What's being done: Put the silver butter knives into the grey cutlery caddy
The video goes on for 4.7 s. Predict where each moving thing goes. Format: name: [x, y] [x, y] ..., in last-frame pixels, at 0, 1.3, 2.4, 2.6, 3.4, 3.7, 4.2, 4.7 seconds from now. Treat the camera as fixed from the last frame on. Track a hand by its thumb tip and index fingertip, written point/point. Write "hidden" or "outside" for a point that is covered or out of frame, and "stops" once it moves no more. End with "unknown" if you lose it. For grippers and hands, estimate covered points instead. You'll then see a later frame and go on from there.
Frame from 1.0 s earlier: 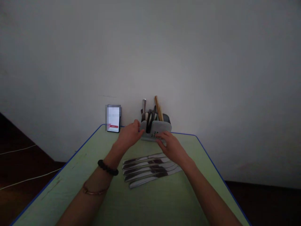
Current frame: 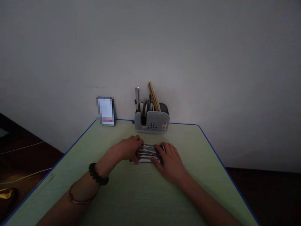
bunch of silver butter knives: [150, 154] [153, 153] [153, 155] [153, 156] [152, 157] [152, 158] [155, 158] [155, 158]
left hand: [134, 162]/[143, 148] [129, 160]/[136, 150] [128, 159]/[133, 151] [129, 159]/[132, 154] [122, 161]/[130, 150] [122, 158]/[129, 152] [127, 168]/[136, 152] [129, 168]/[138, 153]
right hand: [153, 157]/[155, 146] [150, 161]/[150, 156] [151, 158]/[153, 148] [152, 157]/[153, 149] [156, 153]/[158, 152] [156, 153]/[159, 152] [154, 160]/[157, 150] [152, 166]/[154, 151]

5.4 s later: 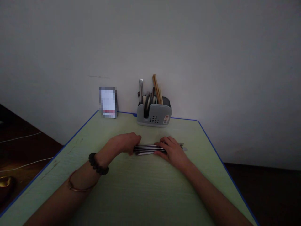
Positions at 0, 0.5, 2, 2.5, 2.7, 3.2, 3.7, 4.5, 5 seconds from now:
bunch of silver butter knives: [157, 149] [157, 149] [159, 144] stops
left hand: [129, 153]/[136, 146] [132, 152]/[136, 147] [140, 145]/[143, 142] [142, 142]/[144, 134] [141, 142]/[142, 136] [141, 141]/[144, 135] [140, 141]/[143, 136] stops
right hand: [155, 152]/[155, 145] [155, 152]/[155, 144] [157, 147]/[156, 142] [156, 146]/[155, 139] [157, 146]/[157, 141] [157, 146]/[154, 139] stops

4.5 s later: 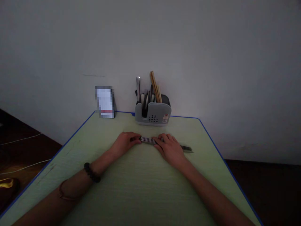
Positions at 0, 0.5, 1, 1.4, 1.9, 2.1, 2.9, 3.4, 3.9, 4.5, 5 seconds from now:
bunch of silver butter knives: [161, 143] [161, 143] [161, 143] [161, 143] [162, 143] [162, 144] [163, 146] [163, 147] stops
silver butter knife: hidden hidden hidden hidden hidden hidden hidden hidden [163, 143] [164, 113] [166, 113]
left hand: [140, 141]/[141, 137] [140, 140]/[140, 137] [140, 140]/[138, 139] [140, 140]/[139, 139] [141, 139]/[140, 138] [142, 140]/[144, 133] [144, 143]/[148, 138] [144, 148]/[148, 138] [143, 140]/[145, 138] [144, 105]/[142, 109] [143, 113]/[139, 118]
right hand: [155, 145]/[153, 138] [155, 144]/[153, 137] [155, 144]/[153, 137] [155, 144]/[153, 137] [156, 144]/[153, 137] [155, 145]/[153, 138] [156, 148]/[154, 139] [158, 145]/[155, 142] [158, 143]/[155, 142] [163, 113]/[159, 114] [165, 115]/[165, 117]

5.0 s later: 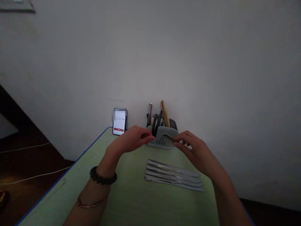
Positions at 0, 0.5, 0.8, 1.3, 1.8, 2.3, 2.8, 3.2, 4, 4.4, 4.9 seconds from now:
silver butter knife: [175, 141] [179, 133] [177, 135] [182, 101] [157, 120] [159, 121] [159, 121] [158, 120] [156, 117] stops
left hand: [155, 138]/[150, 142] [159, 147]/[160, 150] [156, 144]/[154, 151] [147, 124]/[147, 125] [150, 131]/[151, 126] [150, 131]/[150, 126] [150, 131]/[151, 126] [150, 131]/[151, 126] [150, 132]/[151, 126] [146, 136]/[143, 130] [155, 173]/[159, 161]
right hand: [175, 143]/[174, 144] [185, 130]/[184, 129] [189, 129]/[185, 131] [189, 91]/[191, 91] [158, 115]/[159, 114] [160, 116]/[160, 115] [163, 120]/[163, 119] [160, 111]/[161, 110] [162, 113]/[160, 107] [168, 159]/[166, 155] [168, 182]/[164, 164]

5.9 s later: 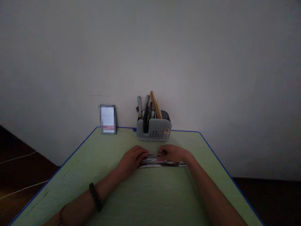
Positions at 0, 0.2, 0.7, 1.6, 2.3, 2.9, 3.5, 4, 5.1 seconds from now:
left hand: [146, 154]/[148, 155] [144, 153]/[147, 153] [149, 164]/[149, 148] [148, 163]/[144, 161] [146, 161]/[152, 155] [143, 157]/[148, 150] [144, 163]/[155, 163] [145, 161]/[152, 159] [141, 155]/[143, 152]
right hand: [158, 161]/[160, 159] [157, 159]/[159, 160] [159, 164]/[160, 158] [158, 157]/[160, 160] [159, 157]/[154, 155] [164, 155]/[159, 152] [162, 157]/[159, 153] [163, 151]/[160, 152] [176, 157]/[173, 153]

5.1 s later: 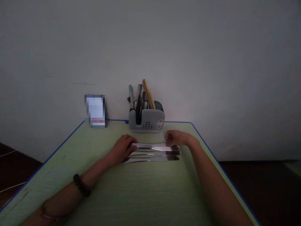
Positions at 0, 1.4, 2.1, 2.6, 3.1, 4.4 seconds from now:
silver butter knife: [155, 145] [156, 143] [157, 144] [157, 135] [161, 133] [160, 125]
left hand: [135, 145]/[137, 143] [135, 143]/[140, 140] [137, 144]/[138, 144] [134, 135]/[135, 135] [139, 132]/[139, 131] [141, 119]/[136, 129]
right hand: [169, 146]/[166, 142] [162, 143]/[162, 141] [164, 146]/[163, 146] [155, 137]/[154, 140] [156, 134]/[154, 135] [152, 125]/[153, 129]

